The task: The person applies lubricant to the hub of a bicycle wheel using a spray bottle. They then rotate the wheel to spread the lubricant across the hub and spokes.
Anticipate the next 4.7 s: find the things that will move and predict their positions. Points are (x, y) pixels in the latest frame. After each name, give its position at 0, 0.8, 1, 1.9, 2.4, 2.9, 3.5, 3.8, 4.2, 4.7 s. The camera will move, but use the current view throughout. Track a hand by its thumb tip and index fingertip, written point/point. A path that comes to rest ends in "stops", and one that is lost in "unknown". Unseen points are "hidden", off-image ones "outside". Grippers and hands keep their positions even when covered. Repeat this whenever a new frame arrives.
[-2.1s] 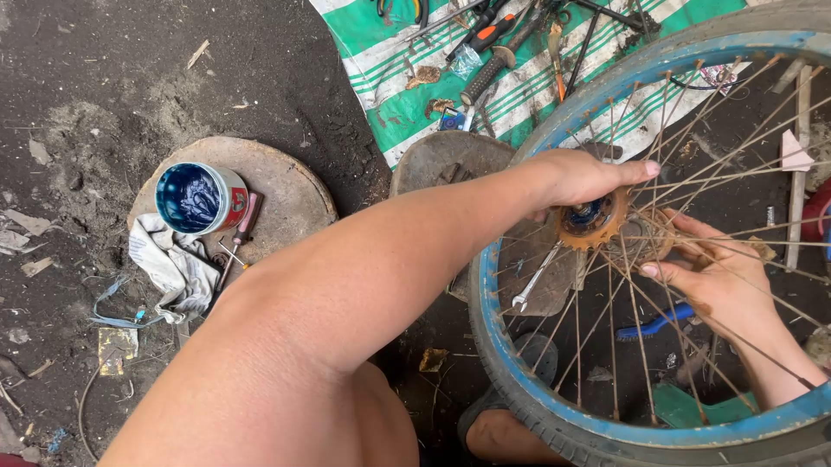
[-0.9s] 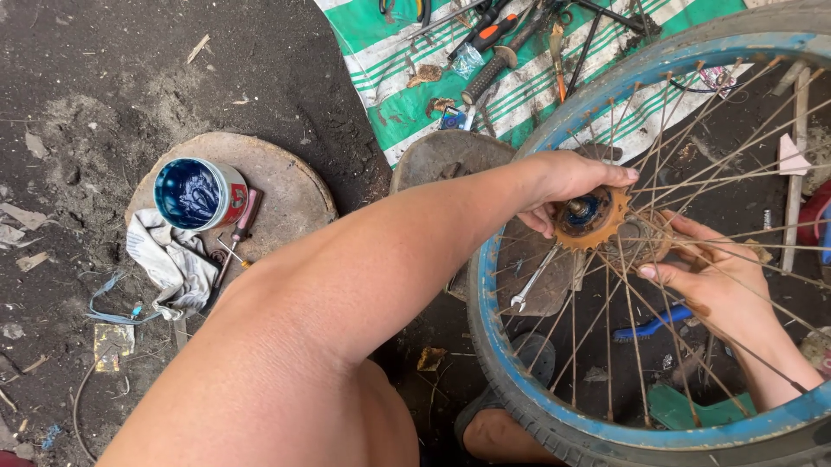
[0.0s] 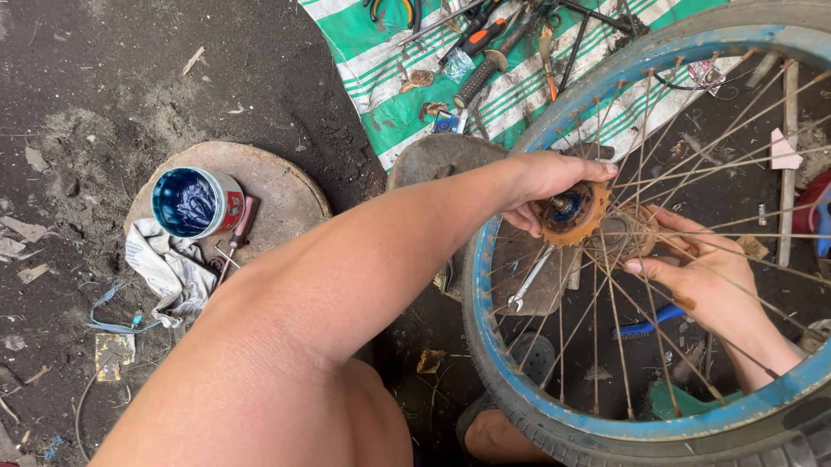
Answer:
blue-rimmed bicycle wheel with rusty sprocket: (647, 233) (644, 235) (646, 233) (642, 229) (666, 251) (619, 246) (483, 210) (480, 210) (480, 208) (493, 217)
left hand: (617, 163)/(565, 186) (566, 268)/(615, 171) (587, 265)/(597, 175) (623, 147)/(590, 162) (639, 163)/(600, 210) (641, 174)/(578, 206) (544, 158)/(507, 182) (527, 176)/(497, 190) (435, 171)/(447, 126) (404, 177)/(407, 115)

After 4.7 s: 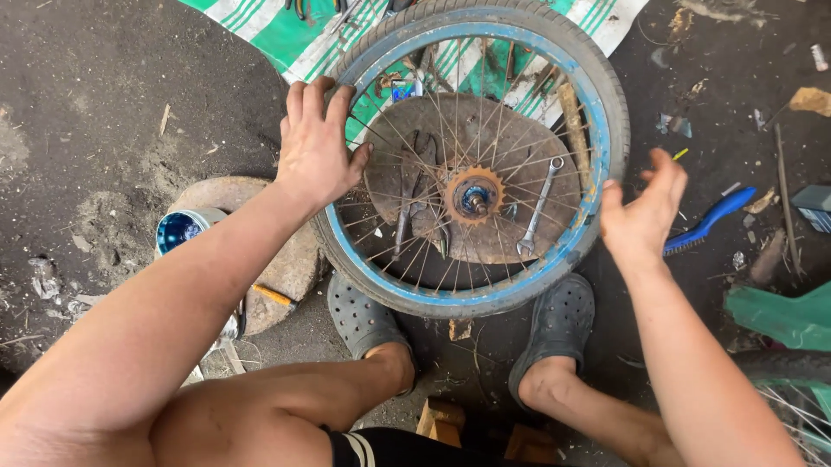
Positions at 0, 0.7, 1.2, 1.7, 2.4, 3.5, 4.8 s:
blue-rimmed bicycle wheel with rusty sprocket: (467, 158) (452, 158) (451, 158) (457, 156) (461, 157) (458, 157) (472, 190)
left hand: (365, 148)/(345, 86) (371, 130)/(339, 66) (399, 145)/(395, 79) (424, 191)/(425, 172) (431, 194)/(425, 179) (432, 189)/(428, 174) (261, 123)/(238, 94)
right hand: (612, 185)/(647, 155) (460, 222)/(503, 172) (472, 228)/(496, 171) (445, 281)/(459, 231) (447, 262)/(461, 197) (460, 285)/(477, 223) (737, 211)/(754, 172)

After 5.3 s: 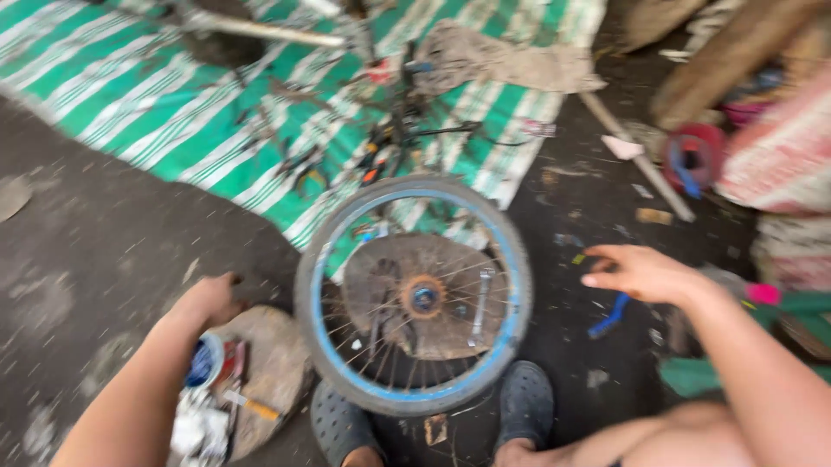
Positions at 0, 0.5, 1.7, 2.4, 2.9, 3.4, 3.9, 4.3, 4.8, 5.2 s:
blue-rimmed bicycle wheel with rusty sprocket: (414, 294) (414, 294) (438, 264) (398, 252) (398, 262) (400, 262) (397, 259) (405, 261) stops
small lubricant spray bottle: hidden hidden hidden hidden (559, 228) (433, 284) stops
left hand: (250, 304)/(237, 278) (277, 265)/(264, 237) (330, 254)/(343, 220) (324, 255)/(336, 235) (397, 263)/(397, 255) (407, 257)/(404, 254) (407, 255)/(396, 255) (410, 258)/(409, 258) stops
right hand: (586, 279)/(585, 257) (598, 293)/(597, 267) unknown

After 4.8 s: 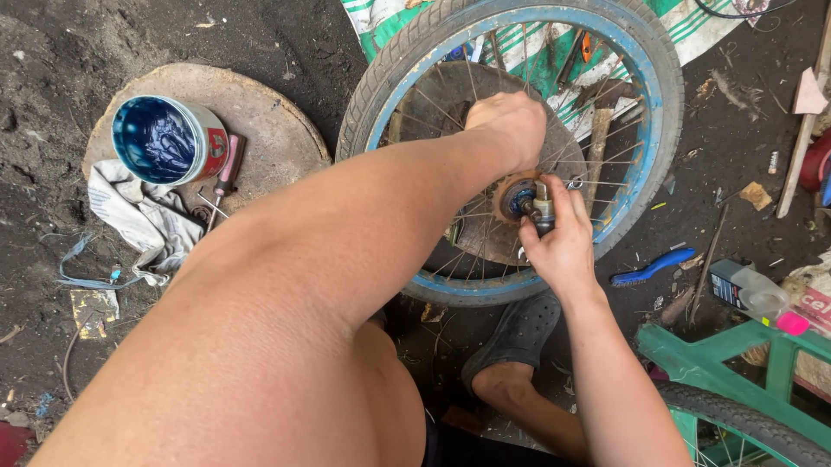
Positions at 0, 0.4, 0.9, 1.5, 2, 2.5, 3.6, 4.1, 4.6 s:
left hand: (526, 149)/(522, 147) (528, 150)/(522, 147) (532, 155)/(519, 142) (531, 157)/(519, 143) (521, 147)/(516, 146) (509, 164)/(507, 151) stops
right hand: (527, 222)/(543, 175) (527, 220)/(546, 175) (530, 224)/(547, 178) (534, 225)/(548, 179) (529, 226)/(543, 182) (529, 224)/(541, 178) (536, 229)/(550, 187) (534, 227)/(548, 186) (534, 234)/(549, 194)

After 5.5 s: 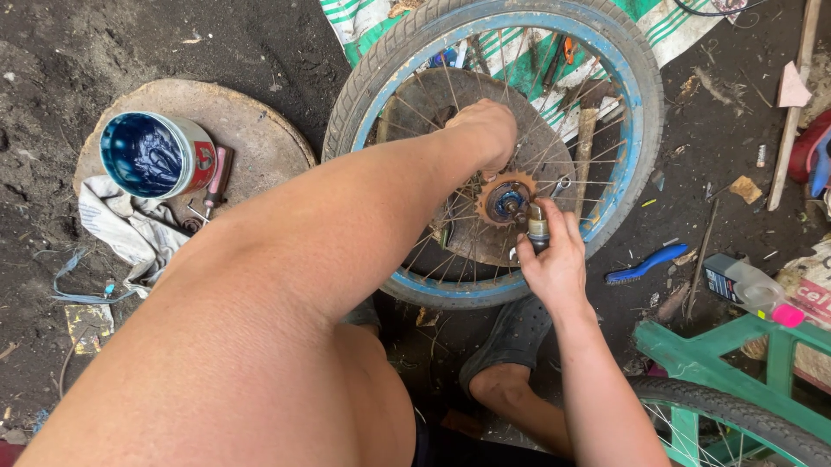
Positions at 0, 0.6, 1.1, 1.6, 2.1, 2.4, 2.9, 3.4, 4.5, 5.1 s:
small lubricant spray bottle: (536, 227) (536, 210) (531, 209) (539, 215) (538, 224) (537, 230) (535, 235) (536, 218) (531, 233) (528, 239)
left hand: (485, 171)/(485, 152) (502, 168)/(489, 153) (498, 165)/(489, 153) (498, 167)/(490, 151) (496, 164)/(490, 149) (496, 165)/(487, 151) (490, 164)/(482, 157) (505, 158)/(489, 150) (499, 169)/(485, 153) (484, 175)/(479, 158)
right hand: (523, 238)/(537, 200) (524, 224)/(534, 181) (522, 223)/(530, 180) (525, 226)/(538, 186) (525, 235)/(538, 196) (524, 239)/(537, 203) (519, 243)/(538, 206) (520, 228)/(537, 190) (515, 242)/(532, 207) (512, 247)/(529, 212)

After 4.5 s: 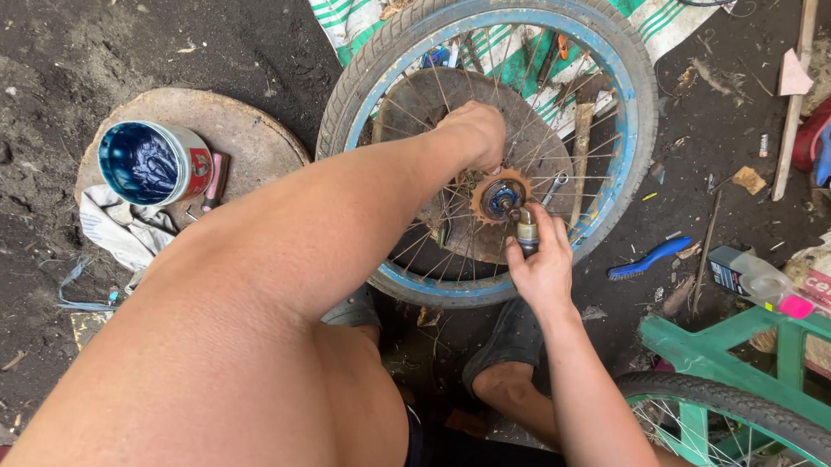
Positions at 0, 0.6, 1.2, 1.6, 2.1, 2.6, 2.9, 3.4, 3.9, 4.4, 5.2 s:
left hand: (494, 168)/(480, 152) (478, 174)/(473, 158) (466, 210)/(476, 150) (507, 165)/(482, 156) (504, 155)/(483, 148) (499, 150)/(482, 143) (490, 156)/(480, 149) (481, 161)/(477, 157) stops

